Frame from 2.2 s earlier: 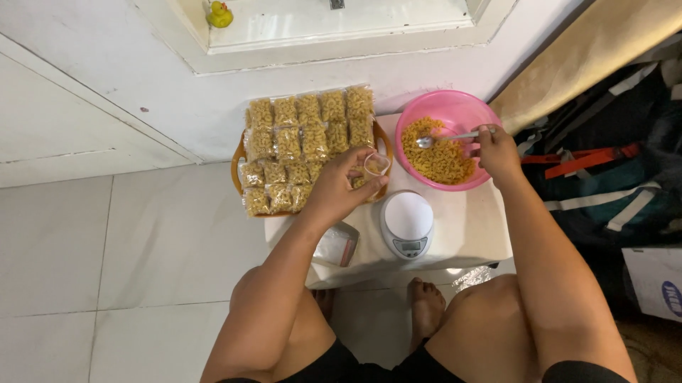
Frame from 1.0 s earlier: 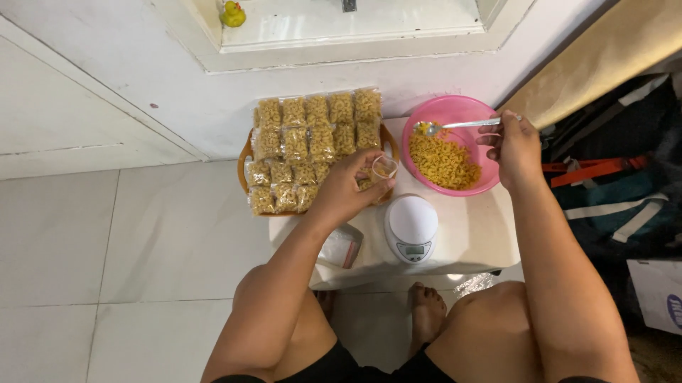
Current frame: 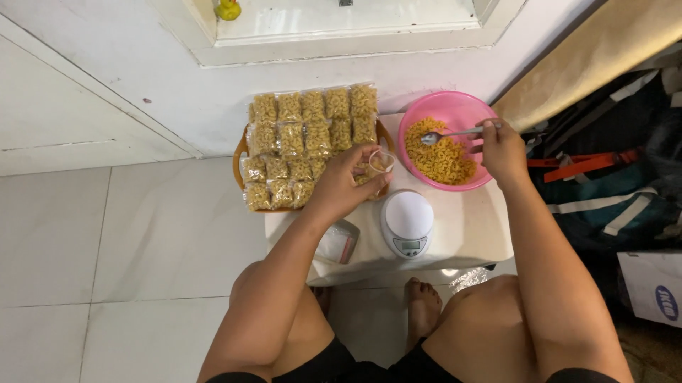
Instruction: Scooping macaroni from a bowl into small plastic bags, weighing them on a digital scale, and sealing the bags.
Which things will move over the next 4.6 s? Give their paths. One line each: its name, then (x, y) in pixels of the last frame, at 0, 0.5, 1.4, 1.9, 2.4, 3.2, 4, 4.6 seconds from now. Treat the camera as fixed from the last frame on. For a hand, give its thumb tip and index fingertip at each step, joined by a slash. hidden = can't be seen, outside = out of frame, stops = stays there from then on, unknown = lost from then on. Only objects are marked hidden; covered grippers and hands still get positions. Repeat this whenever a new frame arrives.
long metal spoon: (454, 134) (454, 143) (467, 114) (458, 126) (454, 142) (456, 143) (459, 129) (446, 142)
right hand: (487, 124)/(474, 128) (486, 133)/(474, 139) (525, 101)/(509, 109) (511, 119)/(497, 121) (483, 128)/(472, 134) (491, 132)/(478, 137) (503, 118)/(488, 123) (496, 131)/(477, 138)

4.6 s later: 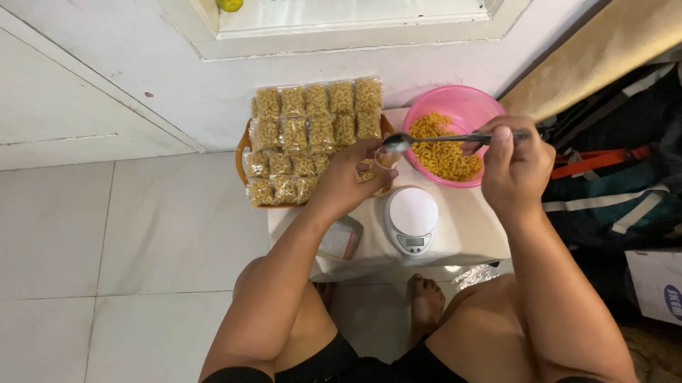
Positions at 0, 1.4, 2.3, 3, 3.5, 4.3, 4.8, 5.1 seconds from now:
long metal spoon: (453, 138) (459, 140) (457, 136) (476, 108) (451, 142) (460, 143) (452, 148) (455, 147)
small clear zip bag of macaroni: (384, 162) (381, 162) (381, 161) (382, 162) (381, 163) (367, 168) stops
left hand: (397, 171)/(388, 146) (391, 176)/(380, 145) (392, 175)/(381, 144) (393, 173)/(385, 144) (391, 172)/(384, 141) (376, 179)/(368, 151) stops
right hand: (506, 127)/(485, 133) (495, 127)/(482, 133) (494, 128)/(482, 131) (531, 94)/(518, 104) (505, 128)/(485, 135) (500, 137)/(486, 140) (487, 142)/(475, 147) (493, 143)/(481, 146)

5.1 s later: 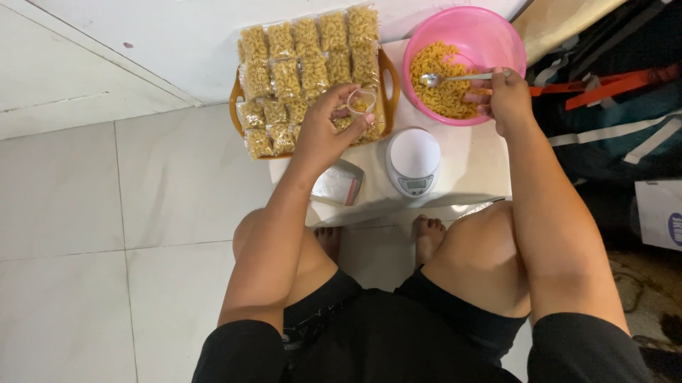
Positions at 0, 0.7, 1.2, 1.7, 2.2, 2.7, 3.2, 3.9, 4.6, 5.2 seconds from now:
long metal spoon: (458, 78) (454, 77) (461, 75) (466, 44) (428, 70) (467, 69) (458, 75) (460, 75) (444, 69) (473, 55)
small clear zip bag of macaroni: (361, 105) (361, 106) (361, 105) (360, 99) (357, 99) (356, 98) (348, 93) (356, 99) (368, 103) (356, 95)
left hand: (371, 116)/(362, 88) (374, 118)/(359, 88) (374, 117)/(360, 87) (370, 110)/(357, 79) (369, 108)/(357, 82) (367, 109)/(355, 80) (359, 99)/(352, 78) (368, 111)/(358, 85) (379, 116)/(368, 87) (364, 105)/(359, 80)
right hand: (500, 70)/(486, 74) (491, 70)/(478, 72) (500, 68)/(487, 70) (523, 41)/(503, 42) (481, 74)/(458, 72) (502, 59)/(487, 63) (493, 65)/(480, 69) (499, 68)/(486, 70) (504, 59)/(480, 65) (527, 50)/(507, 54)

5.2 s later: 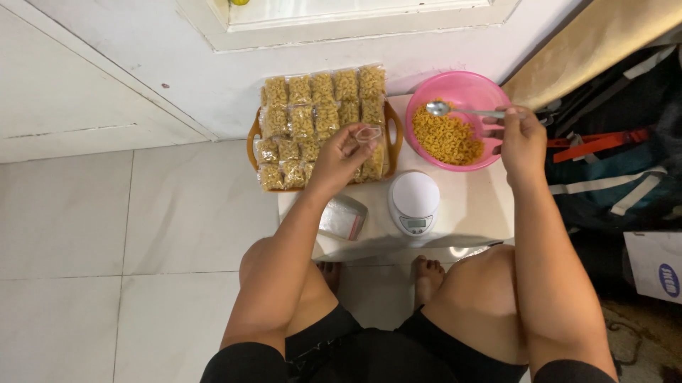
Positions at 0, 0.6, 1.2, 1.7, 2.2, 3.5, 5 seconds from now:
long metal spoon: (469, 112) (447, 146) stops
small clear zip bag of macaroni: (367, 139) (387, 171) (419, 172) (428, 178) (422, 185) (416, 167) (429, 191)
left hand: (374, 148)/(370, 126) (407, 166)/(378, 163) (442, 185)/(426, 176) (431, 198)/(419, 185) (425, 204)/(416, 190) (409, 162)/(411, 168) (425, 188)/(421, 201)
right hand: (515, 111)/(499, 112) (472, 163)/(477, 154) (423, 203)/(437, 163) (428, 188)/(433, 159) (425, 183)/(425, 165) (439, 243)/(430, 235) (438, 195)/(442, 186)

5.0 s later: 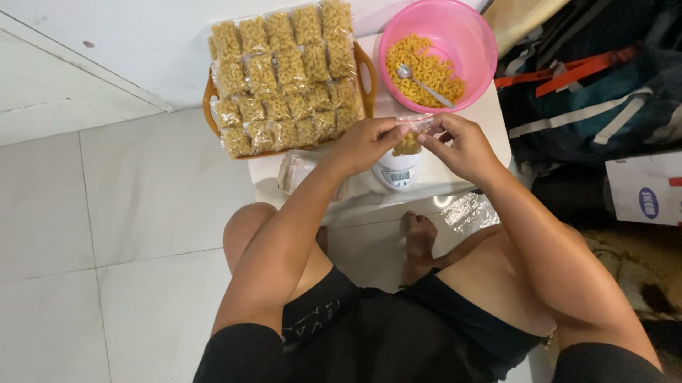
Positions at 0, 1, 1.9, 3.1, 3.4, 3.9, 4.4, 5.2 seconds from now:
small clear zip bag of macaroni: (409, 136) (412, 133) (403, 143) (398, 148) (398, 148) (398, 148) (387, 147) (356, 108)
left hand: (405, 132)/(401, 148) (409, 155)/(398, 143) (400, 133)/(400, 135) (381, 153)/(381, 130) (380, 154)/(380, 131) (379, 152)/(379, 130) (374, 150)/(372, 122) (351, 100)/(357, 92)
right hand: (419, 140)/(423, 130) (416, 139)/(419, 114) (413, 132)/(410, 125) (407, 130)/(401, 118) (406, 130)/(400, 119) (405, 132)/(398, 120) (389, 132)/(386, 130) (379, 96)/(378, 87)

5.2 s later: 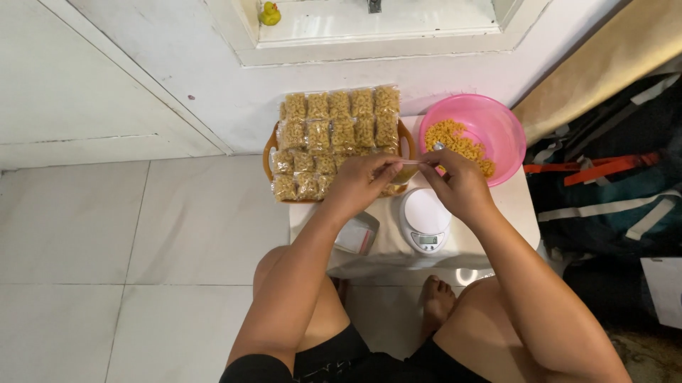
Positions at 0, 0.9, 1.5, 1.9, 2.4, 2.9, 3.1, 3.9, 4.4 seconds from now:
small clear zip bag of macaroni: (405, 171) (415, 179) (417, 180) (413, 174) (417, 166) (417, 156) (420, 159) (417, 176) (417, 178)
left hand: (399, 165)/(403, 159) (410, 172)/(416, 166) (411, 175)/(416, 171) (422, 185)/(414, 165) (421, 184)/(408, 172) (419, 178)/(407, 166) (420, 180)/(410, 159) (412, 174)/(412, 166) (414, 167)/(411, 171)
right hand: (420, 165)/(420, 158) (423, 172)/(421, 164) (420, 177)/(416, 170) (424, 173)/(422, 164) (425, 177)/(435, 148) (420, 181)/(433, 144) (424, 180)/(434, 144) (423, 176)/(428, 149) (424, 178)/(429, 149)

